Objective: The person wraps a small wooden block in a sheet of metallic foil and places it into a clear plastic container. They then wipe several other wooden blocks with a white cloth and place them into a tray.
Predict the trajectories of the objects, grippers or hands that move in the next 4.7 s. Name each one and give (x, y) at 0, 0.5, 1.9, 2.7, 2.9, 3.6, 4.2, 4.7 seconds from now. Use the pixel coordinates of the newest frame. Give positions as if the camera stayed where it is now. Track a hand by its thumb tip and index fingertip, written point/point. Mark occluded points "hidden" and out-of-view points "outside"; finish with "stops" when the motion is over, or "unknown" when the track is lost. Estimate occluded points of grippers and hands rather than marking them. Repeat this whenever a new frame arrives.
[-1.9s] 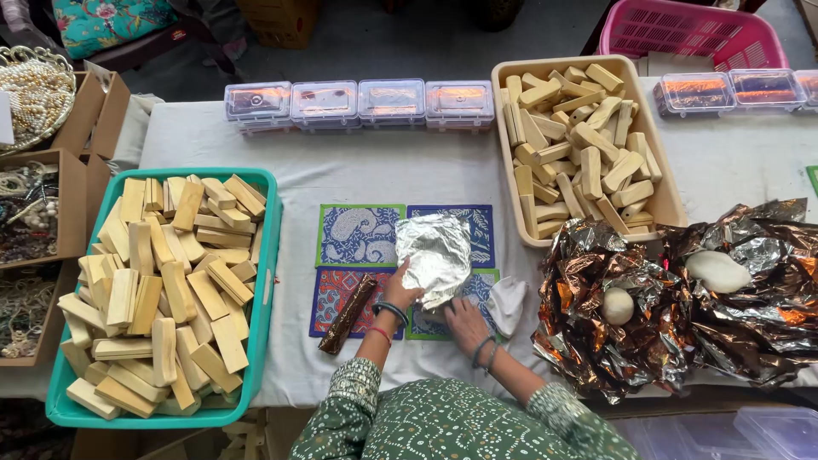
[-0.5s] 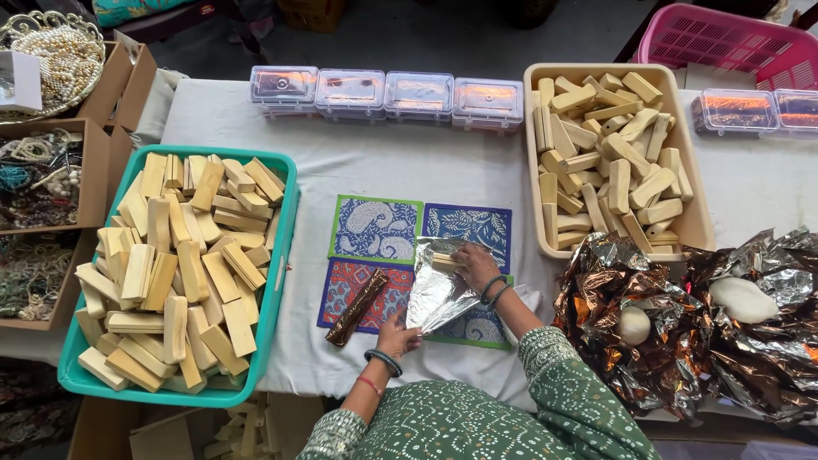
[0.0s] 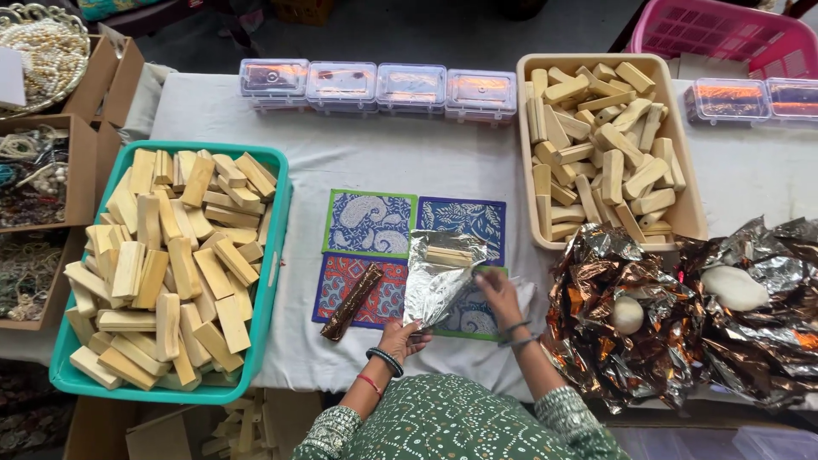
left hand: (418, 321)/(422, 320) (421, 326)/(420, 326) (461, 328)/(467, 296) (461, 327)/(468, 295) (462, 328)/(467, 296) (460, 325)/(467, 295) (434, 262)/(428, 241) (428, 250)/(432, 249)
right hand: (478, 279)/(481, 268) (469, 303)/(471, 304) (450, 259)/(441, 248) (451, 259)/(445, 247) (452, 260)/(445, 248) (454, 235)/(453, 231) (457, 261)/(452, 252) (458, 268)/(452, 250)

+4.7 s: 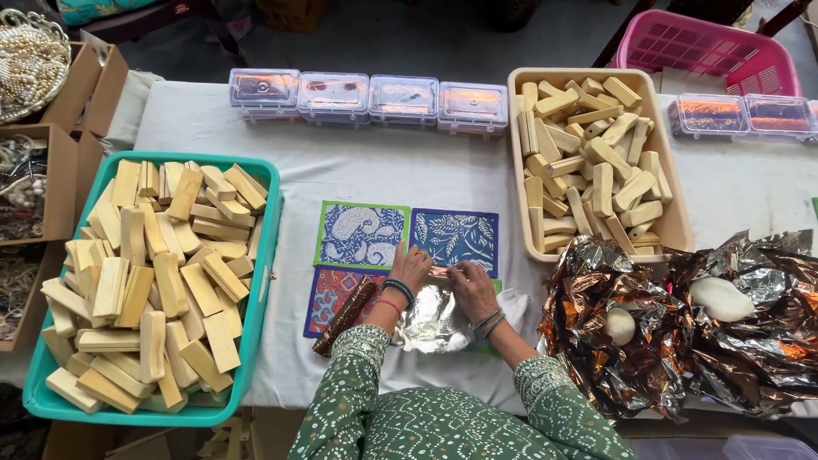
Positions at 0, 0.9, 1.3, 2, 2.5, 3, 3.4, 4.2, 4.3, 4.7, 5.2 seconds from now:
silver and copper foil sheet: (433, 308) (444, 307) (447, 295) (446, 293) (438, 285) (445, 281) (448, 285) (442, 295) (449, 303) (445, 309) (456, 309)
left hand: (423, 266)/(427, 265) (428, 292)/(437, 281) (429, 307)/(431, 286) (423, 309)/(430, 286) (428, 303)/(434, 285) (436, 284)/(446, 261) (435, 283)/(440, 269) (449, 316)/(446, 311) (441, 300)/(444, 286) (430, 303)/(430, 294) (436, 279)/(439, 270)
right hand: (454, 286)/(449, 268) (467, 284)/(465, 267) (485, 281)/(482, 278) (474, 268)/(476, 264) (454, 273)/(455, 260) (455, 262)/(455, 242) (462, 268)/(457, 261) (461, 297)/(451, 287) (462, 299)/(452, 288) (462, 306)/(454, 291) (489, 291)/(488, 285)

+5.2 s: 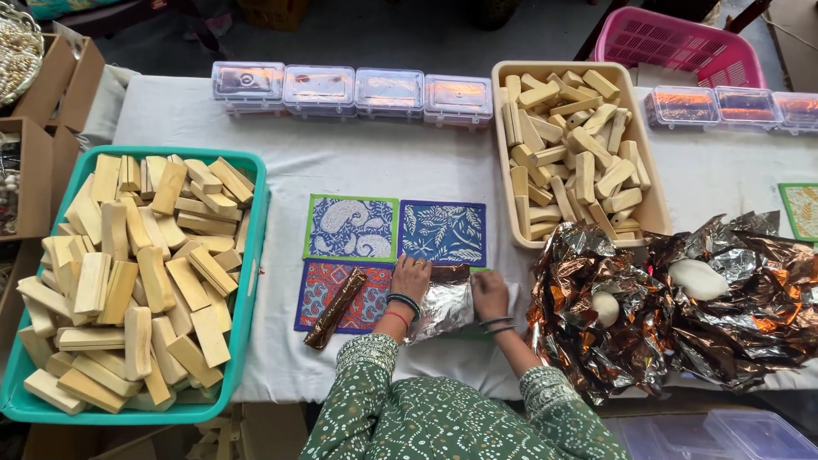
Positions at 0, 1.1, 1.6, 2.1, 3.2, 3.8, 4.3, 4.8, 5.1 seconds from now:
silver and copper foil sheet: (445, 299) (425, 301) (426, 299) (428, 297) (421, 301) (421, 303) (419, 302) (431, 305) (434, 299)
left hand: (424, 270)/(428, 262) (408, 277)/(400, 255) (421, 275)/(424, 250) (417, 271)/(419, 249) (405, 290)/(395, 279) (393, 273)/(389, 275) (388, 271)/(385, 271) (423, 281)/(427, 277) (422, 287)/(424, 284)
right hand: (476, 280)/(476, 274) (443, 278)/(438, 262) (444, 276)/(440, 259) (438, 275)/(436, 260) (435, 289)/(437, 277) (439, 288)/(438, 277) (436, 290)/(437, 278) (433, 298)/(434, 287) (437, 291)/(436, 271)

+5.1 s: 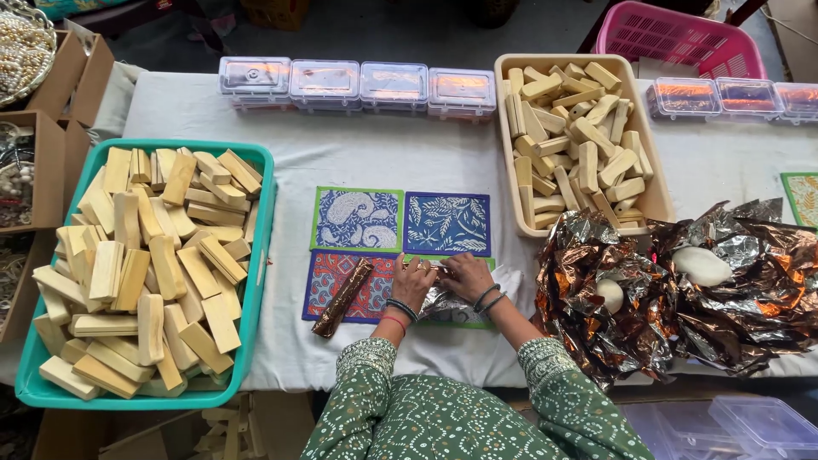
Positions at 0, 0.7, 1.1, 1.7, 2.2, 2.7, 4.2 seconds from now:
silver and copper foil sheet: (440, 289) (422, 264) (418, 255) (417, 257) (415, 259) (416, 262) (414, 272)
left hand: (428, 277)/(430, 273) (429, 292)/(431, 285) (430, 291)/(433, 271) (448, 316)/(449, 284) (448, 321)/(448, 285) (448, 321)/(448, 285) (439, 331)/(445, 298)
right hand: (443, 280)/(441, 261) (439, 265)/(439, 248) (438, 253)/(437, 235) (437, 248)/(434, 237) (435, 253)/(433, 244) (436, 269)/(432, 255) (435, 282)/(423, 259)

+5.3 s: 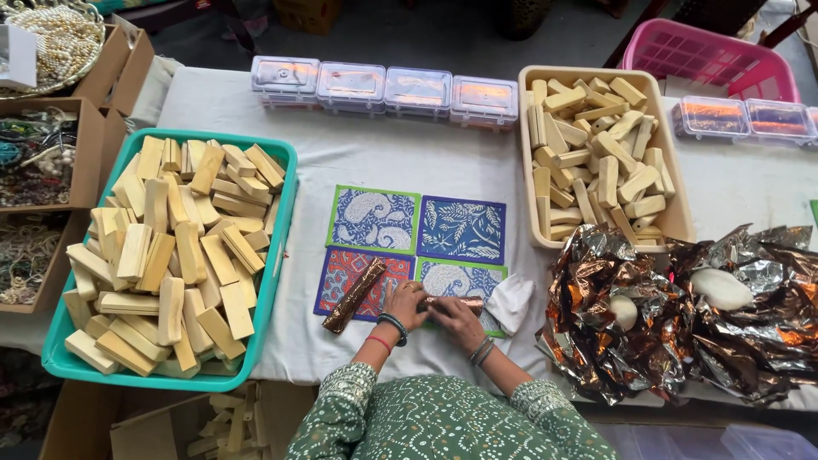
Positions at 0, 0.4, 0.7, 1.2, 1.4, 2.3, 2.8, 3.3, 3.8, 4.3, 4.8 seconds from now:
silver and copper foil sheet: (450, 303) (440, 304) (441, 306) (427, 293) (427, 291) (414, 283) (420, 280) (430, 274) (428, 272) (426, 275) (418, 276)
left hand: (427, 315)/(428, 297) (418, 309)/(428, 295) (420, 314)/(425, 297) (399, 278)/(393, 273) (411, 295)/(406, 274) (394, 300)/(393, 287) (403, 297)/(399, 285) (414, 295)/(408, 281) (412, 293)/(410, 276) (412, 296)/(404, 280) (401, 298)/(398, 278)
right hand: (444, 322)/(429, 306) (455, 317)/(455, 296) (459, 318)/(458, 298) (452, 308)/(450, 289) (447, 298)/(440, 282) (427, 291)/(421, 263) (438, 302)/(439, 273) (676, 407)/(668, 409) outside outside outside

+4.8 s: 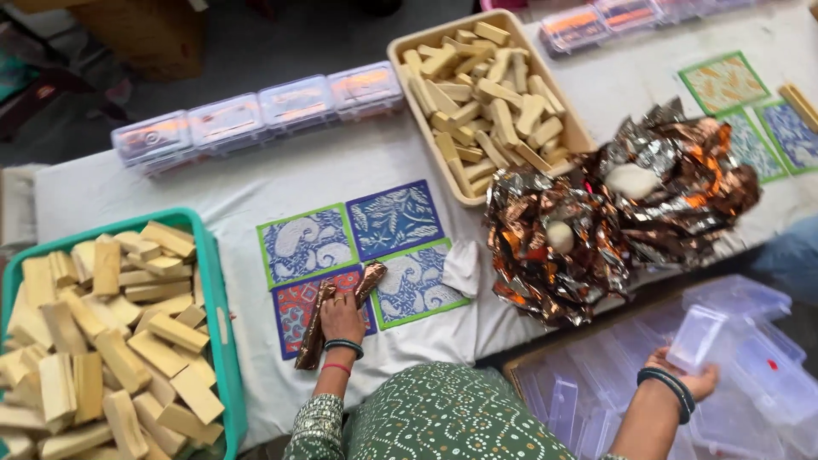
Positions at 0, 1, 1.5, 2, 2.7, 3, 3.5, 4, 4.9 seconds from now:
silver and copper foil sheet: (367, 284) (330, 326) (330, 326) (330, 326) (330, 326) (330, 326) hidden hidden hidden
clear plastic hinged container: (697, 339) (392, 242) (381, 240) (376, 244) (399, 250) (401, 255) (380, 252) (398, 263) (392, 266)
white cloth: (461, 268) (461, 268) (461, 268) (461, 268) (461, 268) (461, 268) (465, 271) (400, 193) (358, 231)
left hand: (359, 311)/(349, 293) (378, 273)/(370, 258) (369, 270)/(359, 257) (364, 270)/(335, 251) (394, 300)/(354, 238) (359, 292)/(351, 241) (332, 248)/(339, 243) (362, 249)/(362, 235) (367, 252)/(362, 243)
right hand: (717, 362)/(702, 341) (415, 249)/(420, 232) (409, 261)/(409, 263) (405, 265)/(404, 264) (424, 205)/(426, 183) (425, 221)/(422, 206) (468, 284)/(465, 263) (403, 195)/(407, 181) (380, 237)/(366, 221)

